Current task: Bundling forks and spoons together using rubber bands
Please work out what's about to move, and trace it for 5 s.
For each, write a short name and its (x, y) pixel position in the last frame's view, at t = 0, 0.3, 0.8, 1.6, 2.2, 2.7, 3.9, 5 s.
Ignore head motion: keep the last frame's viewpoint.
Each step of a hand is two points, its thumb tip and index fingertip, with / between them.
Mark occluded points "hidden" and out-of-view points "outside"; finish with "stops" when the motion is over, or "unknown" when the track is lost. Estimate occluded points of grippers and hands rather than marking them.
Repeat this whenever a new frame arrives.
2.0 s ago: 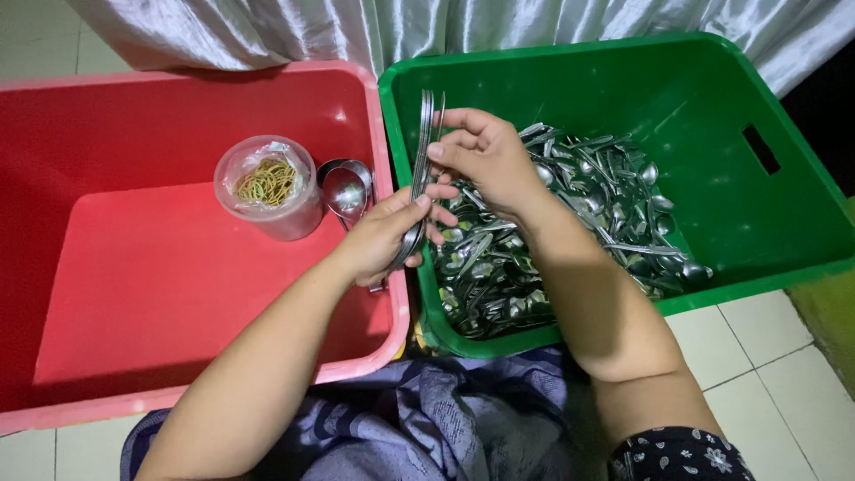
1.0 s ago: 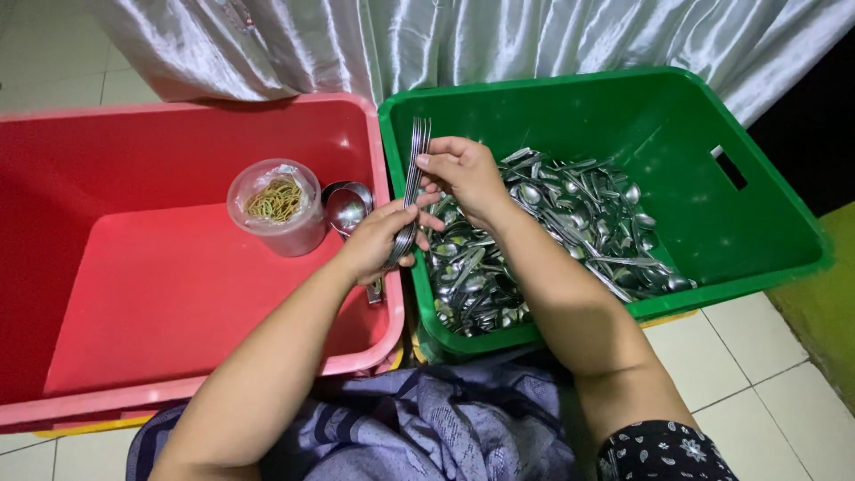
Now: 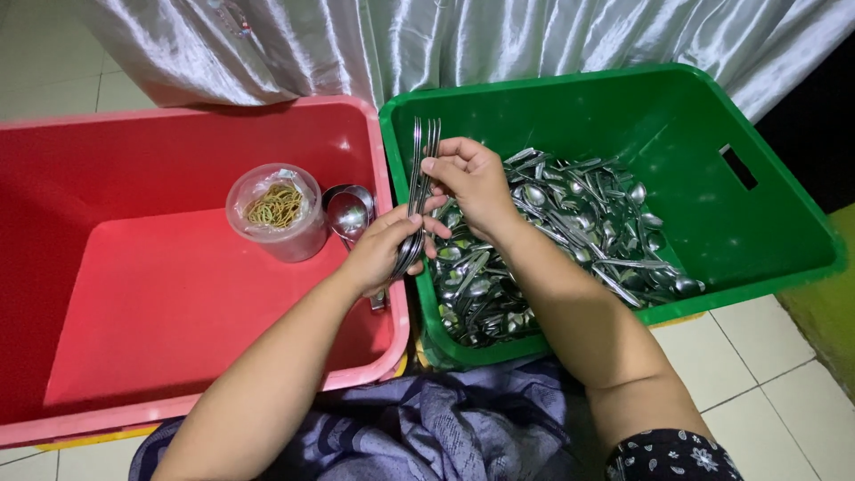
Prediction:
left hand: (418, 215)/(439, 196) (416, 221)/(439, 197) (429, 233)/(441, 205) (435, 231)/(447, 204) (431, 227)/(445, 202) (429, 227)/(445, 201) (426, 234)/(434, 199) (427, 234)/(436, 202)
right hand: (430, 164)/(431, 153) (430, 160)/(429, 151) (426, 165)/(426, 156) (425, 168)/(426, 158) (426, 167)/(427, 156) (428, 167)/(430, 155) (442, 261)/(439, 264) (453, 256)/(451, 259)

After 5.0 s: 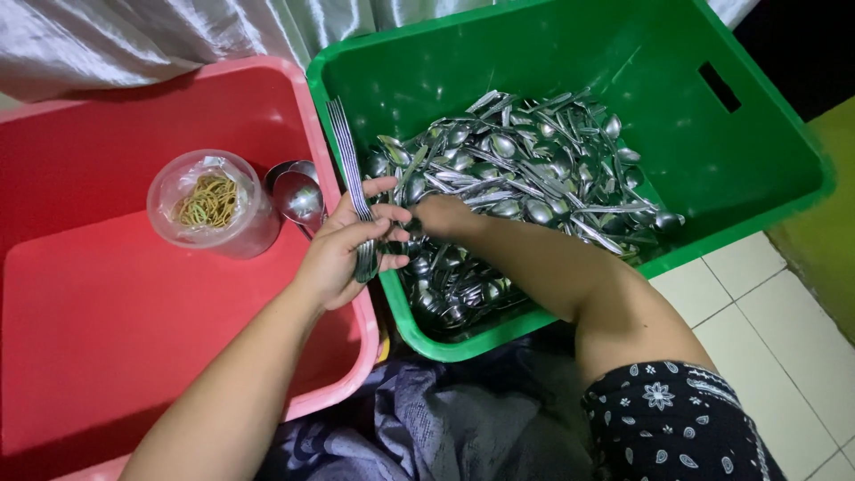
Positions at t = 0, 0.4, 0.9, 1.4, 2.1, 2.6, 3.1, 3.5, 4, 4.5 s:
stack of metal spoons: (355, 191) (353, 191) (353, 191) (352, 193) (350, 194) (350, 194) (352, 195) (368, 209) (329, 187) (360, 183)
left hand: (384, 220)/(390, 179) (379, 218)/(388, 178) (378, 217)/(387, 176) (377, 222)/(388, 179) (374, 220)/(385, 180) (375, 221)/(386, 181) (369, 204)/(386, 184) (359, 197)/(383, 216) (339, 184)/(357, 178) (375, 209)/(382, 192)
right hand: (423, 226)/(422, 229) (434, 175)/(427, 162) (415, 231)/(420, 221) (439, 216)/(439, 213) (430, 230)/(422, 211) (423, 205)/(413, 187) (438, 162)/(380, 133) (361, 263)/(354, 210) (354, 265)/(345, 214) (369, 173)/(374, 156)

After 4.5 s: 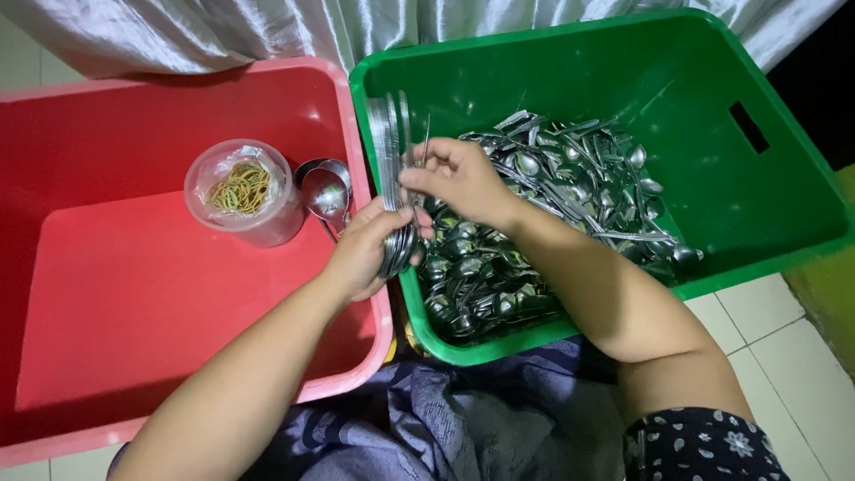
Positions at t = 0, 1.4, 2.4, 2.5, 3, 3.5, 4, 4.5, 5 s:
stack of metal spoons: (394, 187) (362, 215) (372, 207) stops
left hand: (405, 213)/(413, 198) (368, 189)/(379, 184) (393, 208)/(398, 209) (392, 208)/(403, 207) (392, 212)/(409, 205) stops
right hand: (403, 179)/(409, 163) (448, 178)/(437, 187) (447, 210)/(450, 211) (465, 194)/(466, 198) (422, 210)/(432, 210) (425, 187)/(430, 190) (472, 150)/(471, 159) (429, 185)/(440, 186) (433, 171)/(437, 174)

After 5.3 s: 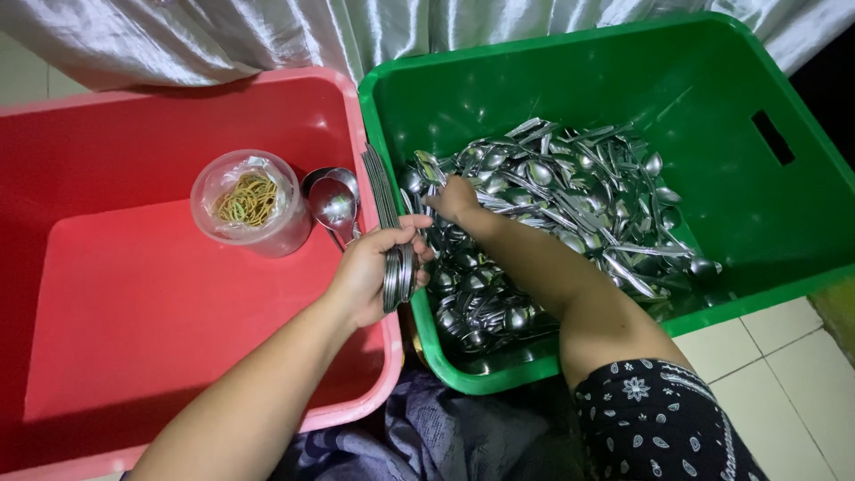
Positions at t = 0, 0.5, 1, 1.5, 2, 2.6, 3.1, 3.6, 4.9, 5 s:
stack of metal spoons: (389, 224) (388, 225) (388, 226) (386, 224) (389, 224) (366, 218) (366, 216) (371, 217) (402, 227) (397, 227)
small handful of metal spoons: hidden hidden (450, 149) hidden hidden hidden hidden (457, 145) (466, 213) (479, 219)
left hand: (407, 228)/(425, 217) (405, 229)/(423, 218) (406, 228)/(424, 217) (405, 227)/(422, 215) (406, 226)/(424, 215) (385, 213)/(396, 201) (387, 212)/(397, 198) (392, 218)/(408, 192) (416, 229)/(434, 218) (415, 228)/(430, 216)
right hand: (427, 201)/(440, 198) (436, 194)/(438, 200) (439, 121)/(441, 127) (416, 205)/(428, 200) (432, 226)/(436, 224) (430, 182)/(431, 181) (419, 215)/(422, 216) (459, 114)/(463, 119) (438, 156)/(436, 165) (469, 137)/(449, 151)

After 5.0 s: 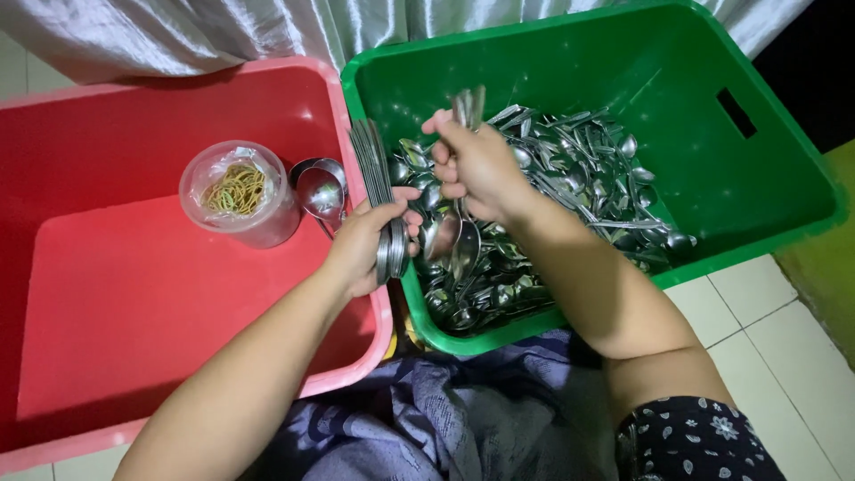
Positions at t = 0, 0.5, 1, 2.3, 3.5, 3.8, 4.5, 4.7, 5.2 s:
stack of metal spoons: (382, 202) (401, 207) (371, 200) (379, 200) (378, 191) (386, 191) (377, 192) stops
small handful of metal spoons: (460, 190) (442, 192) hidden (419, 185) hidden hidden hidden hidden hidden
left hand: (400, 201)/(413, 191) (416, 222)/(422, 202) (389, 194)/(390, 194) (393, 186)/(403, 173) (396, 203)/(401, 197) (406, 208)/(413, 200) (396, 207)/(404, 196) (399, 209)/(407, 197) (395, 203)/(403, 192)
right hand: (446, 110)/(428, 126) (427, 128)/(421, 137) (389, 188)/(388, 190) (420, 157)/(419, 164) (421, 212)/(435, 216) (424, 219)/(430, 223) (499, 175)/(502, 170) (508, 187)/(508, 185) (485, 149)/(496, 148)

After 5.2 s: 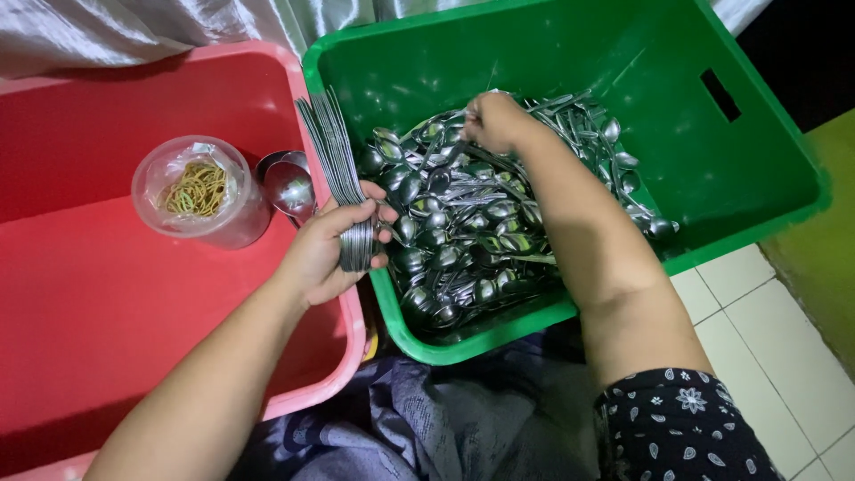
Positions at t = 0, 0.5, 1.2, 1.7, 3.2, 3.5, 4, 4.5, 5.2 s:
few metal spoons: (457, 151) (451, 175) (525, 125) hidden hidden hidden (532, 87) (444, 154) hidden
left hand: (369, 202)/(378, 189) (368, 207)/(378, 190) (369, 206)/(379, 190) (375, 205)/(384, 192) (373, 202)/(383, 189) (371, 201)/(381, 189) (369, 203)/(379, 187) (371, 205)/(381, 188) (392, 223)/(383, 187)
right hand: (467, 137)/(478, 135) (457, 153)/(465, 152) (524, 53)/(521, 69) (467, 169)/(470, 175) (460, 187)/(461, 192) (468, 171)/(467, 168) (555, 10)/(549, 2) (461, 125)/(452, 122) (417, 164)/(402, 143)

